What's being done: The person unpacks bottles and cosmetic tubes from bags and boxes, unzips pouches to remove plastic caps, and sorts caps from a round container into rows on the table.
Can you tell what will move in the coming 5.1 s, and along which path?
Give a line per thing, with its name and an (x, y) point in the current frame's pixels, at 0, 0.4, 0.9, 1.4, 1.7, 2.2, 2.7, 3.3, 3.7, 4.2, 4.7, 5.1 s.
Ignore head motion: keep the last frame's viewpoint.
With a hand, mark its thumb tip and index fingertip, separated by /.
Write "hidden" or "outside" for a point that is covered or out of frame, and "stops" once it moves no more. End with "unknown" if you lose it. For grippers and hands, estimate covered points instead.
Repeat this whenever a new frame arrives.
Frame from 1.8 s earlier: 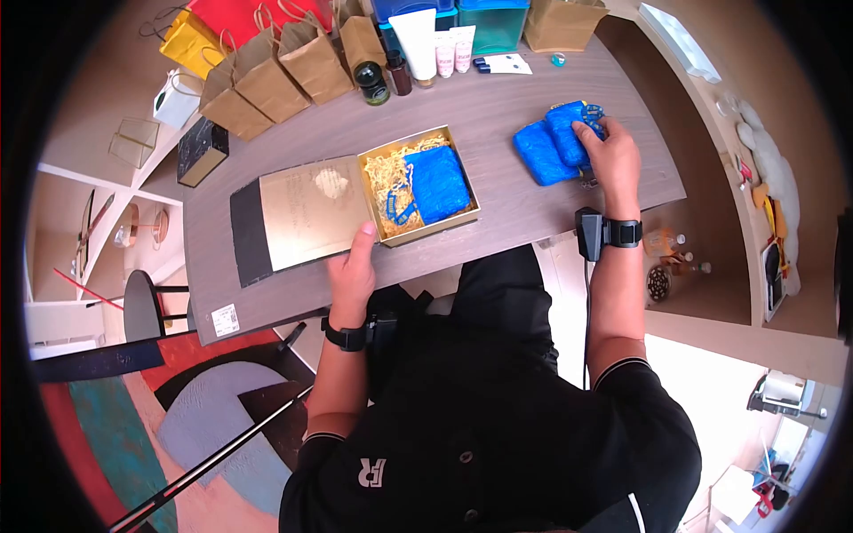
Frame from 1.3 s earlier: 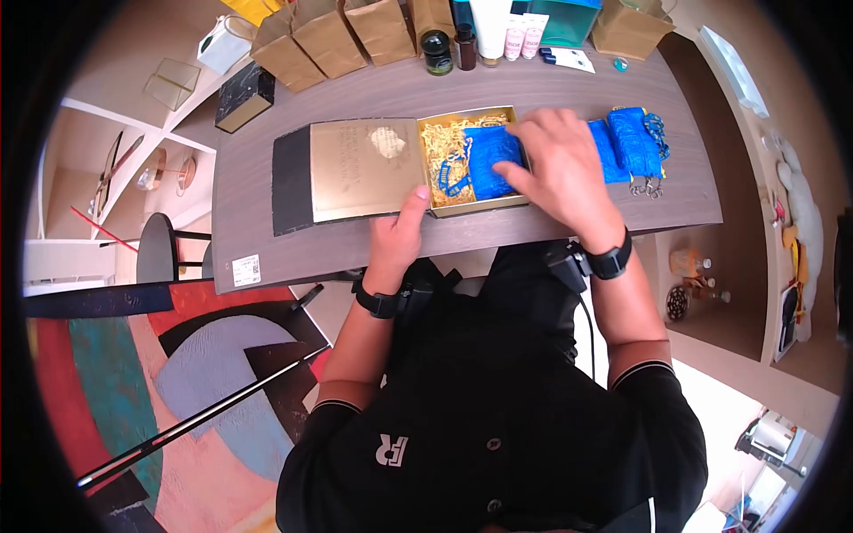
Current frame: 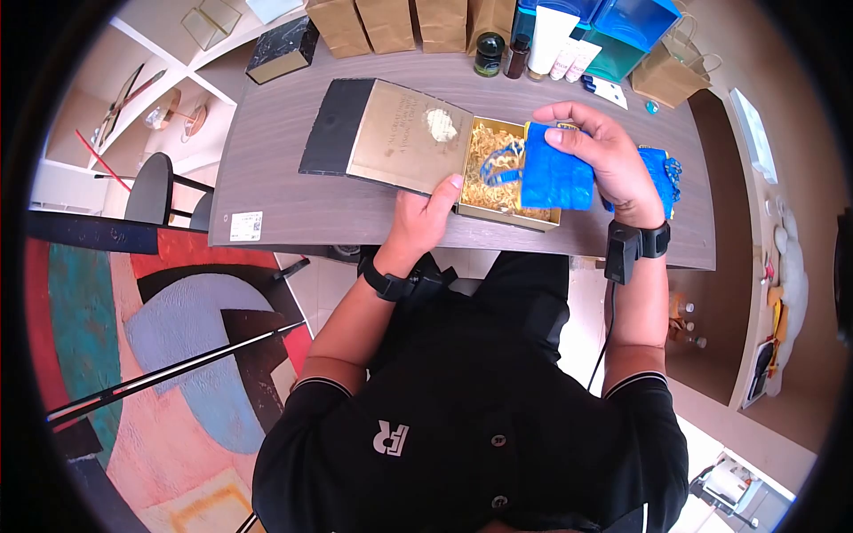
blue pouch with yellow zipper: (557, 168) (578, 166) (546, 144) (520, 157) (505, 160) (485, 159) (455, 133) (504, 155) (579, 172) (626, 169) stops
left hand: (456, 178)/(457, 163) (399, 201)/(409, 177) (466, 202)/(468, 150) (522, 172)/(515, 136) (507, 174)/(500, 142) (485, 181)/(477, 149) (443, 150)/(439, 117) (498, 180)/(500, 145) (509, 190)/(512, 147) (343, 171)/(340, 153) (352, 164)/(333, 153) (340, 168)/(328, 158)
right hand: (549, 135)/(538, 122) (572, 126)/(554, 117) (568, 135)/(559, 101) (547, 162)/(556, 143) (555, 147)/(555, 117) (579, 123)/(569, 123) (562, 143)/(562, 119) (535, 176)/(534, 164) (618, 181)/(619, 191) (652, 189)/(674, 190) (527, 180)/(538, 156) (505, 191)/(519, 185)

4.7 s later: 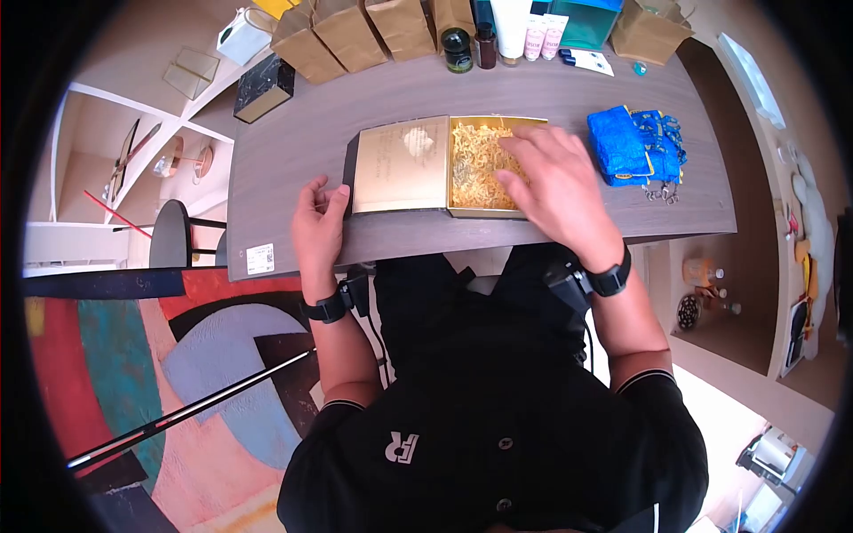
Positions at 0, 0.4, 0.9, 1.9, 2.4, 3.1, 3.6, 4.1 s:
black marble-pattern gift box: (490, 167) (490, 167) (490, 167) (491, 165) (508, 166) (484, 163) (402, 156) (281, 156)
left hand: (341, 188)/(325, 179) (330, 193)/(320, 185) (350, 217)/(353, 191) (383, 234)/(331, 161) (501, 257)/(483, 180) (497, 228)/(462, 156) (430, 205)/(375, 159) (295, 188)/(251, 153)
right hand: (507, 173)/(513, 146) (485, 189)/(502, 179) (565, 153)/(565, 147) (581, 155)/(579, 144) (612, 152)/(585, 139) (535, 188)/(537, 171) (445, 227)/(445, 196) (541, 200)/(542, 191)

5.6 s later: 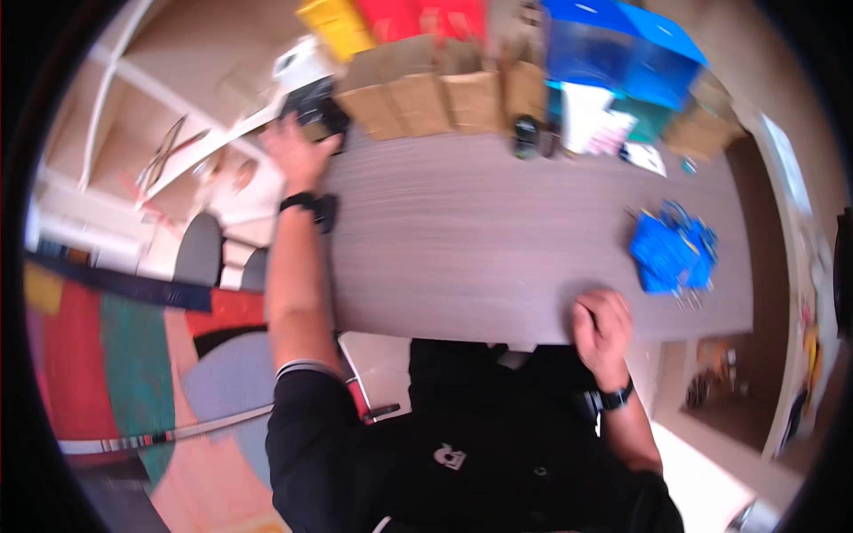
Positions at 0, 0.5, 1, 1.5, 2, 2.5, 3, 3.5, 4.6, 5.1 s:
blue pouch with yellow zipper: (660, 249) (660, 249) (657, 245) (621, 244) (483, 186) (502, 225) (495, 228) (465, 181) (497, 209) (500, 215)
left hand: (334, 139)/(291, 112) (355, 140)/(345, 121) (569, 246)/(572, 233) (556, 229)/(566, 221) (454, 153)/(476, 153) (506, 178)/(511, 186) (507, 198)/(506, 199) (445, 145)/(453, 151) (484, 165)/(490, 175) (497, 175)/(496, 180)
right hand: (580, 307)/(584, 304) (611, 304)/(615, 297) (659, 266)/(696, 236) (634, 253)/(640, 215) (534, 191)/(548, 150) (536, 201)/(530, 183) (538, 200)/(534, 198) (519, 224)/(530, 225) (516, 220)/(514, 198) (516, 214)/(517, 206)

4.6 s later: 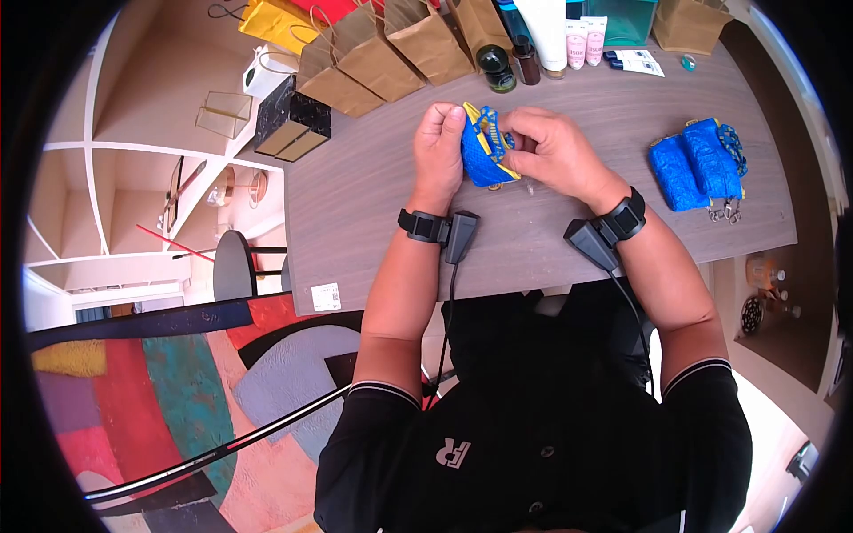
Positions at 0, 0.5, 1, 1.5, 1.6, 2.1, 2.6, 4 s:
blue pouch with yellow zipper: (485, 149) (490, 155) (490, 156) (482, 134) (476, 132) (336, 133) (335, 139) (460, 140)
dark blue plastic cap: hidden hidden hidden hidden hidden (500, 144) (413, 137) (415, 128)
left hand: (453, 107)/(464, 116) (470, 114)/(473, 119) (480, 117)/(479, 123) (480, 121)/(484, 105) (470, 116)/(475, 100) (309, 137)/(339, 122) (306, 138)/(334, 125) (412, 109)/(456, 106)
right hand: (501, 156)/(492, 132) (500, 149)/(500, 141) (515, 178)/(503, 164) (502, 165)/(493, 142) (506, 166)/(496, 143) (504, 158)/(506, 141) (416, 144)/(425, 133) (472, 133)/(466, 119)

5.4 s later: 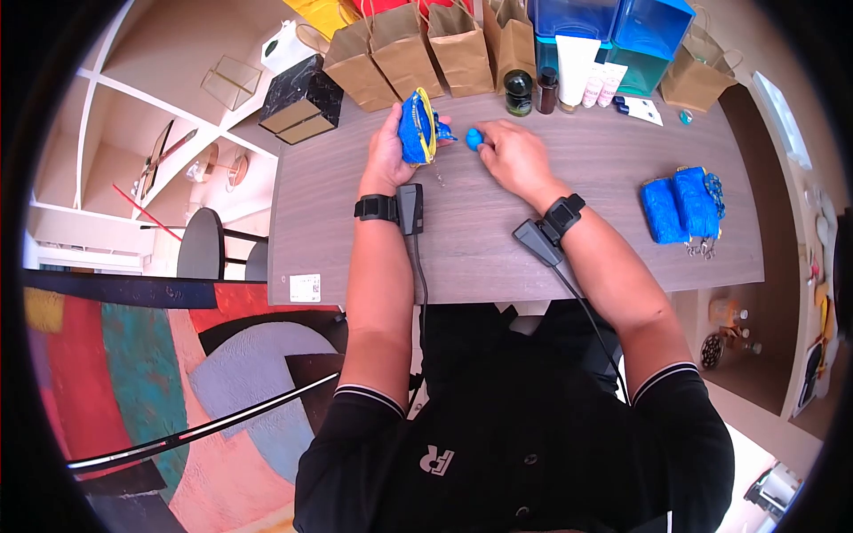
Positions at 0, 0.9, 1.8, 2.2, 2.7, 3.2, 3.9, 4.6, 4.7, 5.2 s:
blue pouch with yellow zipper: (417, 128) (404, 125) (441, 125) (441, 124) (380, 119) (405, 126) (455, 133) (372, 121) stops
turquoise plastic cap: hidden hidden hidden hidden (380, 121) (403, 123) (476, 124) (500, 127) (498, 128) (492, 126)
left hand: (393, 102)/(431, 103) (379, 102)/(415, 105) (393, 102)/(431, 101) (394, 103)/(427, 99) (342, 112)/(375, 104) (369, 100)/(402, 109) (406, 102)/(442, 100) (328, 120)/(357, 98) stops
right hand: (482, 145)/(478, 129) (471, 130)/(477, 117) (463, 155)/(465, 137) (465, 148)/(470, 133) (492, 127)/(498, 123) (480, 120)/(478, 97) (474, 137)/(480, 113) (497, 136)/(506, 121) (488, 135)/(499, 115) (485, 136)/(496, 121)

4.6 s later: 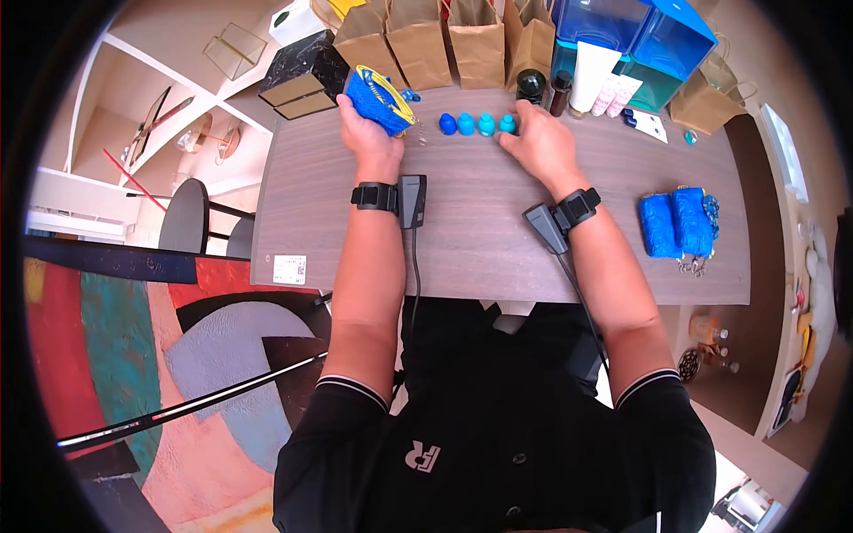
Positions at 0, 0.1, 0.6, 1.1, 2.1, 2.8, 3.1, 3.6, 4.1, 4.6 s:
blue pouch with yellow zipper: (378, 103) (379, 103) (378, 103) (363, 107) (437, 122) (632, 219) (634, 222) (640, 228) stops
blue pouch with yellow zipper: (692, 221) (692, 221) (692, 221) (692, 221) (695, 218) (721, 228) (637, 208) (506, 213) (475, 239) (514, 247)
left hand: (333, 97)/(365, 78) (334, 98)/(366, 79) (335, 100)/(363, 79) (335, 96)/(367, 102) (404, 81)/(432, 90) (621, 203)/(604, 170) (640, 205)/(649, 186) (489, 192)/(511, 183) (492, 266)/(479, 213) (508, 302)/(513, 257)
right hand: (504, 132)/(515, 118) (496, 131)/(509, 112) (492, 131)/(504, 118) (501, 131)/(510, 120) (693, 233)/(719, 235) (715, 247)/(733, 255) (639, 245)/(672, 232) (551, 276)/(557, 260) (528, 295)/(538, 292) (577, 226)/(587, 225)

